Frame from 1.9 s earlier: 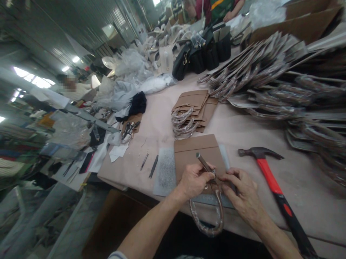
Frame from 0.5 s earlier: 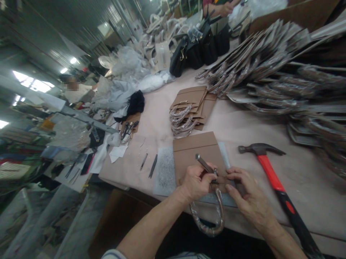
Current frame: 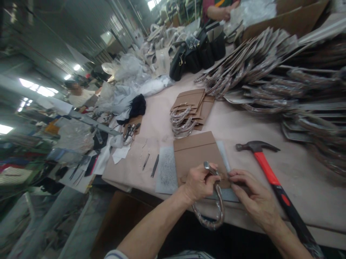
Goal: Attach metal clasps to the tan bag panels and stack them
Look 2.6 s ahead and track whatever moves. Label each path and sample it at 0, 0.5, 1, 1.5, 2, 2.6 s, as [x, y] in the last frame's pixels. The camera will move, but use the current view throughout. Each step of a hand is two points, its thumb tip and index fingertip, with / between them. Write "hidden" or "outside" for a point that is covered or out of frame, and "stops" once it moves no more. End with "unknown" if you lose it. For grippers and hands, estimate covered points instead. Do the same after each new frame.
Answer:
silver metal punch: [211, 169] [212, 169] [212, 166] [207, 159] [206, 158] [212, 165]
left hand: [217, 176]/[218, 172] [218, 176]/[218, 171] [217, 175]/[218, 170] [214, 170]/[215, 166] [214, 170]/[214, 166] [216, 172]/[217, 170]
right hand: [234, 184]/[231, 182] [240, 197]/[235, 192] [268, 194]/[268, 185] [231, 191]/[219, 184] stops

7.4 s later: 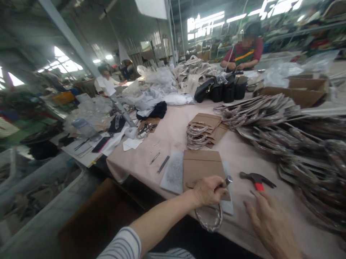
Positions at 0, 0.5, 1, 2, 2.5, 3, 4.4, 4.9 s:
silver metal punch: [225, 183] [172, 142] [151, 151] stops
dark flat steel chisel: [163, 164] [165, 160] [167, 157] [162, 163] [162, 163] [164, 160] [196, 170] [193, 172]
left hand: [225, 191]/[224, 190] [177, 148]/[176, 152] [171, 166]/[170, 165] [190, 192]/[193, 195] [188, 185]/[194, 186] [163, 163]/[161, 164] [200, 179]/[198, 174] [197, 179]/[197, 175]
right hand: [245, 202]/[245, 194] [225, 196]/[224, 188] [219, 188]/[215, 187] [224, 198]/[213, 191] unknown

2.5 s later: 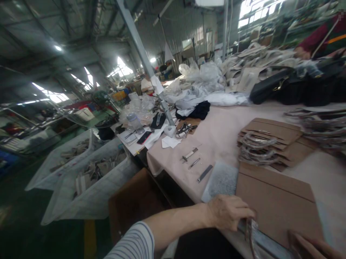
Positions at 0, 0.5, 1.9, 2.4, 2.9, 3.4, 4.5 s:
dark flat steel chisel: [204, 173] [207, 171] [261, 201] [255, 203] [260, 208] [261, 208] [267, 211]
left hand: [243, 216]/[252, 220] [205, 174]/[202, 173] [268, 217]/[263, 208] [261, 215]/[261, 209] [266, 218]/[269, 217] [267, 216]/[270, 217] [271, 220]/[274, 220]

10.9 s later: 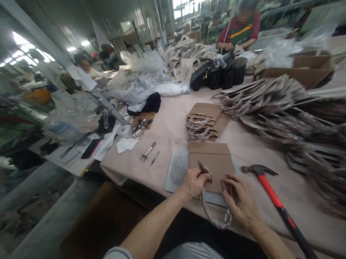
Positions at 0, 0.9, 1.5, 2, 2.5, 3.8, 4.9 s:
dark flat steel chisel: [204, 170] [203, 172] [207, 174] [207, 175] [208, 174] [208, 174] [212, 177]
left hand: [208, 175]/[210, 173] [208, 176]/[209, 174] [212, 179]/[214, 178] [212, 179]/[215, 179] [213, 179]/[215, 180] [213, 179]/[215, 179] [215, 182]/[216, 181]

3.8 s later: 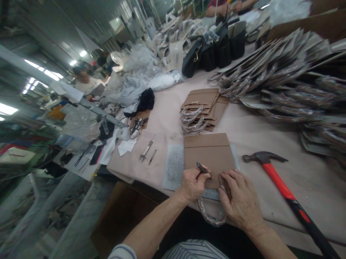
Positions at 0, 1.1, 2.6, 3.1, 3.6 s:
dark flat steel chisel: [202, 168] [206, 171] [212, 170] [211, 173] [209, 172]

